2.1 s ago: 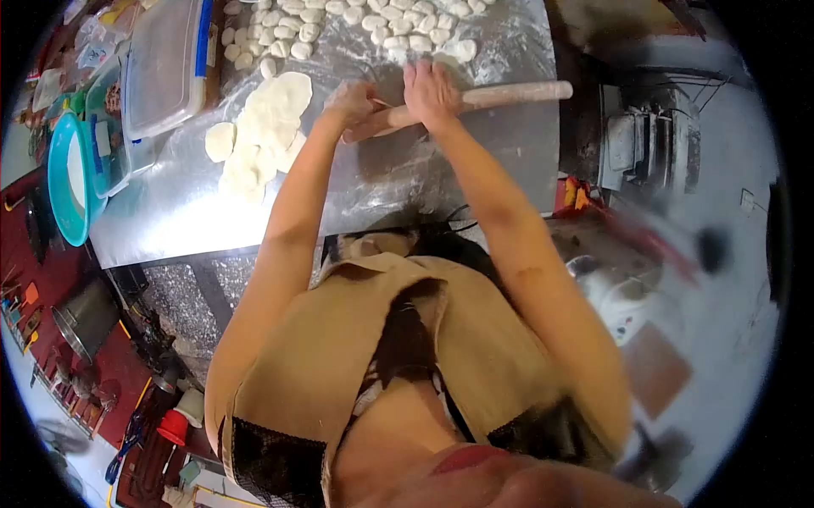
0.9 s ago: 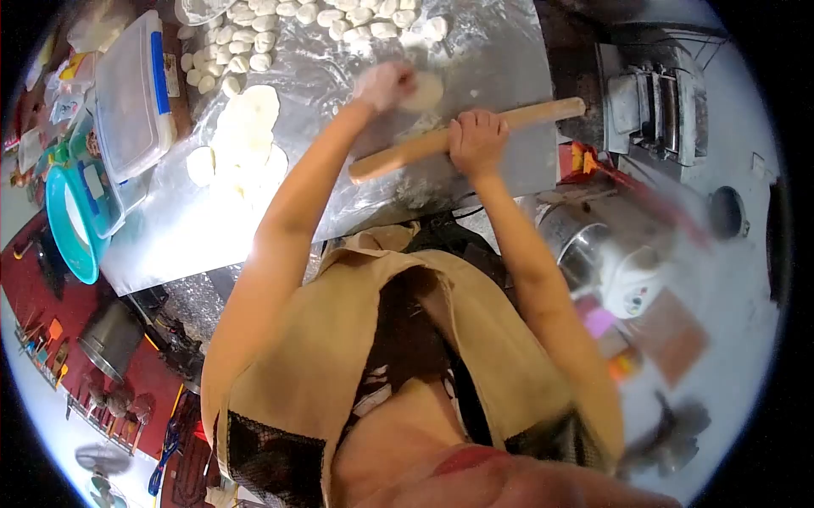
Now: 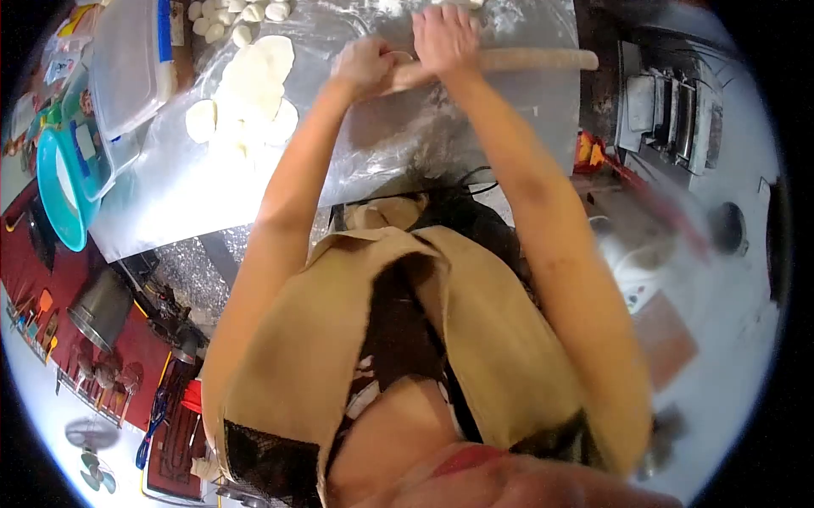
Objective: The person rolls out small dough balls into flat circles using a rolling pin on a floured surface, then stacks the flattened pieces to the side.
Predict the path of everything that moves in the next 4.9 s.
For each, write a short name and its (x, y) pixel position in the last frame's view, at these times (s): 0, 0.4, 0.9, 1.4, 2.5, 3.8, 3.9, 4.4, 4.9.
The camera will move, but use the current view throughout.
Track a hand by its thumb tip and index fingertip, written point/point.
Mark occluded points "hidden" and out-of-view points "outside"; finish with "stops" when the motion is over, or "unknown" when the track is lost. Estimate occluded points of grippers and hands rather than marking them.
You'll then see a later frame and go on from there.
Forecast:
wooden rolling pin: (477, 61) (452, 57) (445, 89) (470, 101) (505, 82) (458, 74) (445, 39) (455, 62) (443, 67)
piece of white dough: (399, 61) (375, 86) (325, 99) (288, 131) stops
piece of white dough: hidden hidden hidden hidden (427, 67) (367, 85) (367, 58) (348, 84) (351, 90)
left hand: (393, 56)/(384, 56) (363, 57)/(361, 51) (316, 80)/(313, 75) (267, 82)/(248, 68) (428, 58)/(420, 55) (351, 82)/(350, 72) (351, 61)/(349, 52) (323, 74)/(318, 70) (328, 87)/(325, 85)
right hand: (421, 19)/(428, 16) (386, 31)/(395, 26) (380, 79)/(396, 74) (435, 111)/(440, 99) (451, 47)/(464, 46) (393, 74)/(412, 64) (368, 9)/(388, 8) (386, 68)/(406, 65) (368, 67)/(380, 60)

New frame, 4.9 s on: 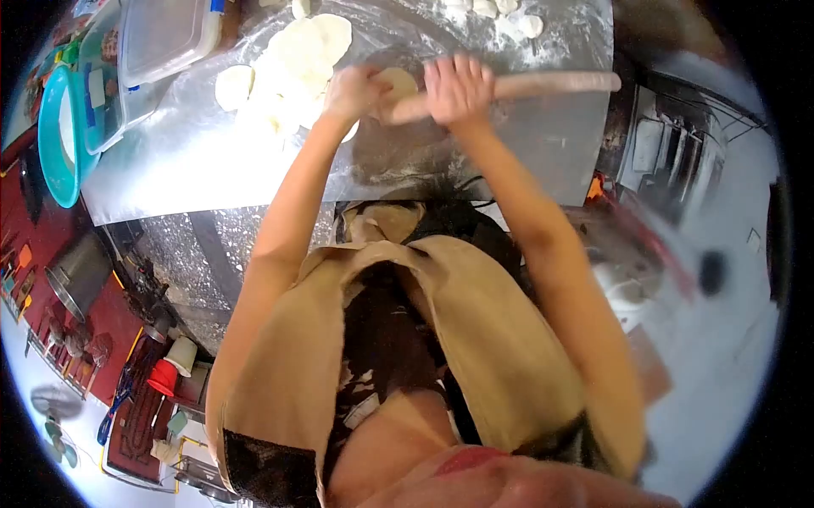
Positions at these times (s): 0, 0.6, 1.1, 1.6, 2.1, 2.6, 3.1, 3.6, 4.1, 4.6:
wooden rolling pin: (501, 88) (503, 77) (538, 103) (557, 88) (540, 91) (523, 99) (517, 67) (510, 91) (506, 81) (528, 110)
piece of white dough: (396, 89) (361, 82) (248, 46) stops
piece of white dough: hidden hidden (474, 29) (480, 69) (455, 73) (436, 82) (426, 68) (395, 82) (383, 82) (310, 50)
left hand: (381, 80)/(376, 77) (342, 69)/(339, 66) (482, 39)/(474, 26) (479, 67)/(475, 61) (449, 65)/(437, 59) (427, 70)/(419, 66) (421, 62)/(417, 56) (384, 79)/(377, 70) (375, 72)/(371, 68) (406, 3)/outside
right hand: (430, 70)/(442, 66) (443, 74)/(456, 71) (517, 94)/(523, 91) (514, 57)/(519, 62) (494, 46)/(502, 46) (472, 85)/(488, 83) (457, 24)/(468, 24) (444, 89)/(459, 84) (433, 47)/(447, 51) (507, 101)/(517, 101)

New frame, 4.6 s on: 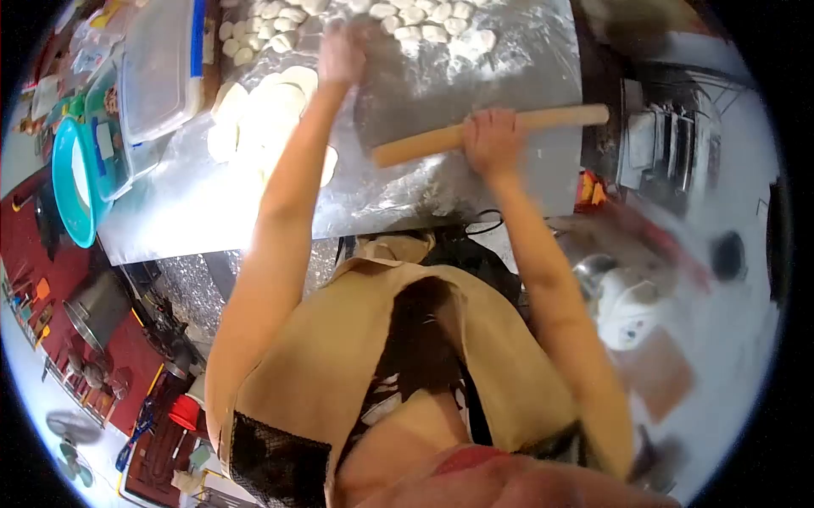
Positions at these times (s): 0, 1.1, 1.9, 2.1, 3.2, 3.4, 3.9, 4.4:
wooden rolling pin: (491, 127) (494, 121) (471, 87) (468, 115) (452, 92) (454, 98) (497, 118) (527, 142)
piece of white dough: hidden (416, 117) (396, 113) (388, 125) (356, 122) (356, 122) (328, 74) (328, 74)
left hand: (361, 44)/(364, 27) (407, 114)/(405, 108) (384, 102)/(377, 99) (369, 122)/(365, 120) (346, 114)/(342, 111) (344, 105)/(346, 98) (381, 50)/(368, 35) (459, 111)/(454, 108)
right hand: (468, 122)/(479, 120) (443, 107)/(453, 102) (405, 69)/(418, 68) (410, 116)/(423, 109) (376, 81)/(396, 84) (400, 112)/(415, 103) (470, 124)/(476, 110) (491, 122)/(500, 125)

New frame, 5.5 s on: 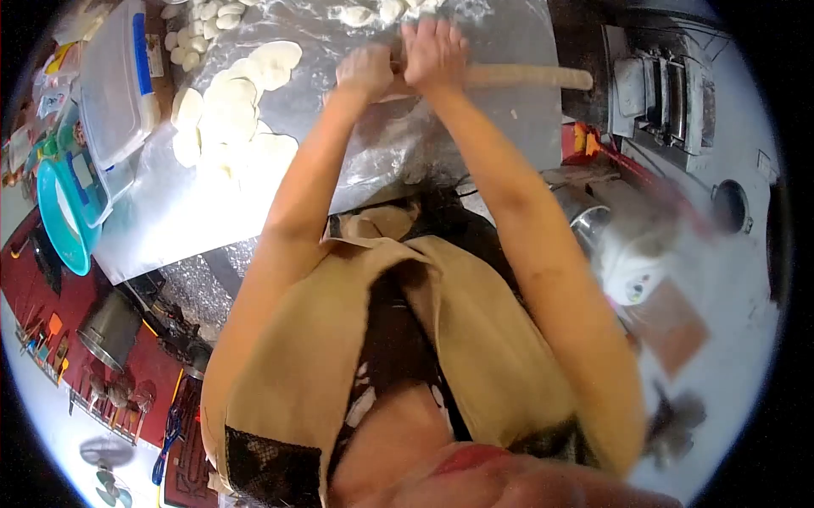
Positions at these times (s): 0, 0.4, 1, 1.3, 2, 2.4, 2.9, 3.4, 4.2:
wooden rolling pin: (463, 76) (460, 72) (449, 70) (445, 97) (432, 87) (436, 85) (459, 70) (467, 70) (467, 76)
piece of white dough: (397, 72) (380, 77) (363, 83) (351, 101) (333, 112) (311, 94) (259, 78) (212, 67) (212, 67)
left hand: (390, 70)/(384, 67) (374, 77)/(368, 75) (352, 88)/(346, 80) (329, 99)/(325, 86) (305, 102)/(305, 99) (291, 89)/(290, 83) outside (353, 12)/outside (379, 79)/(373, 73)
right hand: (407, 34)/(424, 32) (389, 39)/(404, 28) (371, 55)/(389, 50) (383, 92)/(402, 87) (364, 93)/(380, 87) (387, 106)/(398, 95) (413, 88)/(419, 71) (413, 84)/(422, 70) (407, 60)/(422, 57)

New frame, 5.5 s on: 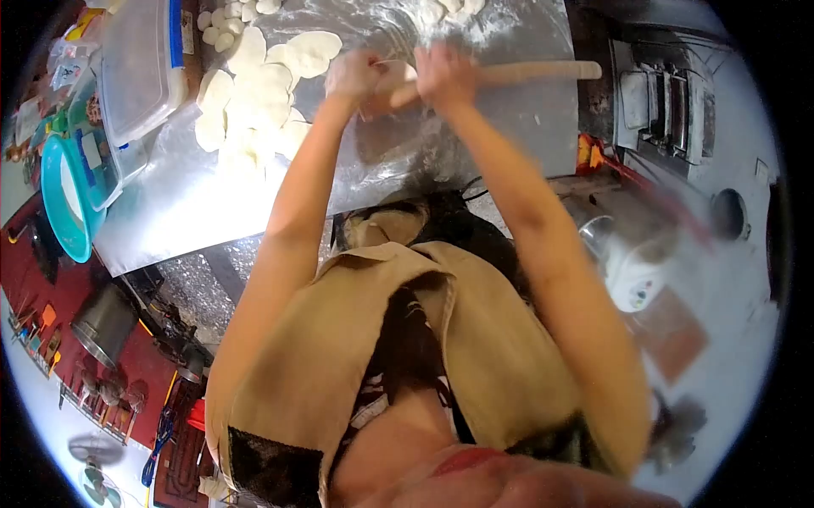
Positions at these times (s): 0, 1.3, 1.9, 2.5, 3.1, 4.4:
wooden rolling pin: (481, 76) (473, 66) (510, 85) (508, 73) (494, 90) (478, 83)
piece of white dough: (396, 76) (366, 70) (285, 20) stops
piece of white dough: hidden hidden hidden (428, 64) (412, 80) (380, 88)
left hand: (384, 68)/(380, 62) (354, 64)/(347, 68) outside (426, 59)/(417, 60) (401, 73)/(391, 70) (362, 87)/(357, 85)
right hand: (420, 53)/(436, 53) (399, 24)/(416, 27) (473, 81)/(481, 74) (447, 42)/(462, 43) (437, 68)/(451, 67) (411, 84)/(424, 77)

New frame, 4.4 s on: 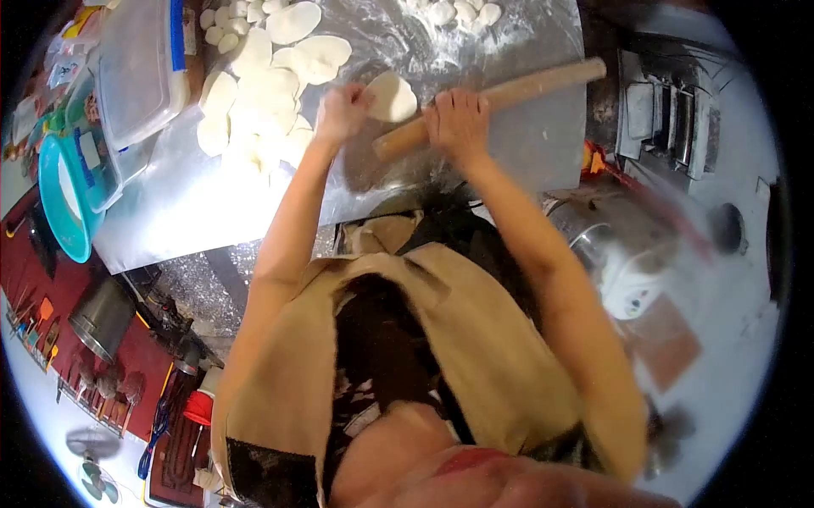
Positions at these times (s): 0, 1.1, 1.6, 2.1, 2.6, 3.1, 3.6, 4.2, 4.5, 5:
wooden rolling pin: (490, 99) (495, 96) (505, 102) (510, 87) (504, 102) (492, 80) (513, 117) (494, 95) (482, 77) (479, 102)
piece of white dough: (389, 98) (356, 79) (312, 23) stops
piece of white dough: hidden hidden hidden (434, 76) (426, 96) (400, 83) (442, 109) (406, 94) (388, 87) (362, 105)
left hand: (371, 96)/(366, 93) (353, 66)/(353, 57) (460, 82)/(455, 66) (428, 73)/(422, 69) (416, 87)/(406, 85) (394, 69)/(383, 69) (440, 97)/(428, 92) (392, 86)/(388, 79) (388, 83)/(380, 73) (343, 86)/(340, 86)
right hand: (422, 96)/(435, 89) (457, 89)/(471, 86) (482, 71)/(488, 77) (463, 55)/(471, 62) (461, 82)/(467, 83) (429, 38)/(440, 38) (473, 100)/(481, 98) (443, 86)/(452, 86) (423, 39)/(435, 43) (430, 93)/(441, 94)

